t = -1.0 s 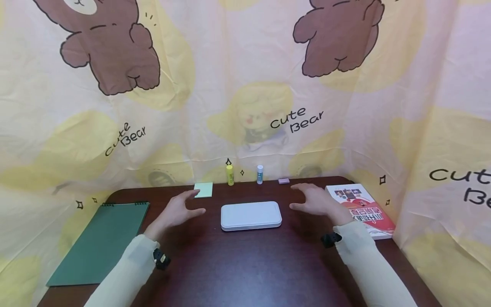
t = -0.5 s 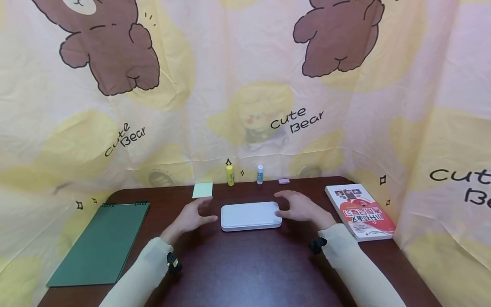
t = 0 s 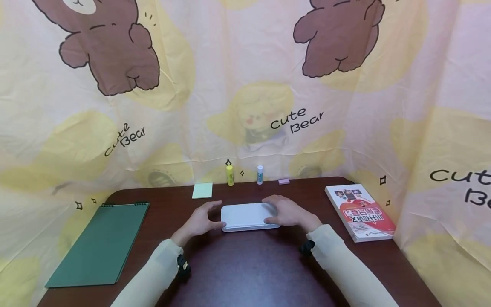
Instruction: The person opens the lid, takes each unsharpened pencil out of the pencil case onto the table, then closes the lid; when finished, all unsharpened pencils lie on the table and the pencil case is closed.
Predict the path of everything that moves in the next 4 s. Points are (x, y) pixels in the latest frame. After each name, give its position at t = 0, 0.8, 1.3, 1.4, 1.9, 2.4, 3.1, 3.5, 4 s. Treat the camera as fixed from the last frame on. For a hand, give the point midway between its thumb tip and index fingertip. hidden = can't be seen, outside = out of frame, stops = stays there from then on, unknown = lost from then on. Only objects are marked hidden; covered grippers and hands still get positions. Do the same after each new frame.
right hand: (267, 211) (260, 217) stops

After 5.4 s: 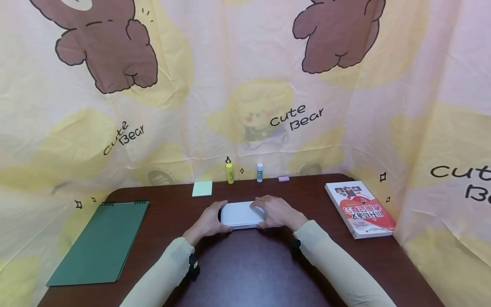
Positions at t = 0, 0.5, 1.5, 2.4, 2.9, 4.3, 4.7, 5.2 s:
right hand: (257, 217) (257, 216) (266, 214) (274, 205) (278, 189) (278, 199) (274, 209) (271, 209)

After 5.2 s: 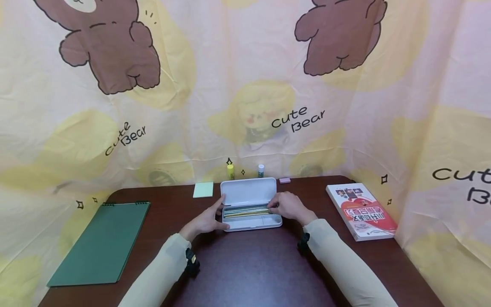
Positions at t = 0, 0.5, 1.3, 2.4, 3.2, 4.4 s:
yellow unsharpened pencil: (249, 212) (251, 211) (279, 199) (299, 204) (308, 210) (308, 210)
right hand: (272, 211) (277, 208) (304, 199) (322, 204) (318, 203) (271, 210)

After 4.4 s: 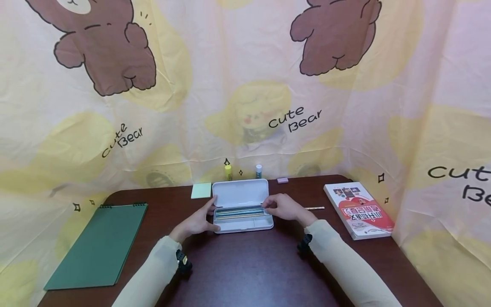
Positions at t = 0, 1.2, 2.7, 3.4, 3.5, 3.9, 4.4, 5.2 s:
teal unsharpened pencil: (240, 211) (240, 212) (249, 209) (282, 201) (287, 201) (295, 202) (296, 206) (298, 206)
right hand: (269, 210) (265, 217) (275, 210) (306, 201) (310, 201) (317, 203) (315, 204) (306, 200)

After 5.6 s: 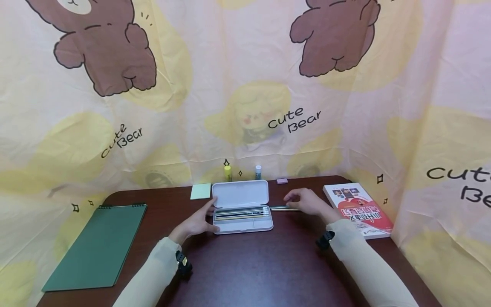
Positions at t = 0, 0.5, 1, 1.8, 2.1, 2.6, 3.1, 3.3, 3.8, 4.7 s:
right hand: (290, 203) (272, 212) (266, 218) stops

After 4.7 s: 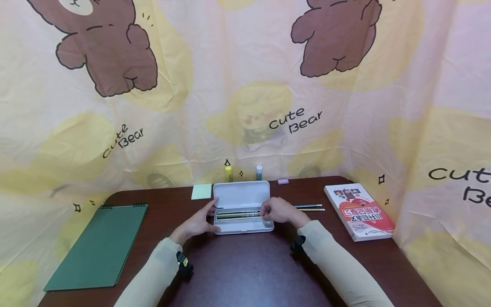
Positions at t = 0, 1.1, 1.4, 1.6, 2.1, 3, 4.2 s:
yellow unsharpened pencil: (242, 214) (271, 207) (285, 206) (292, 207) (298, 213) (308, 214) (308, 214)
right hand: (267, 219) (298, 205) (310, 206) (315, 207) (322, 211) (312, 208) (270, 216)

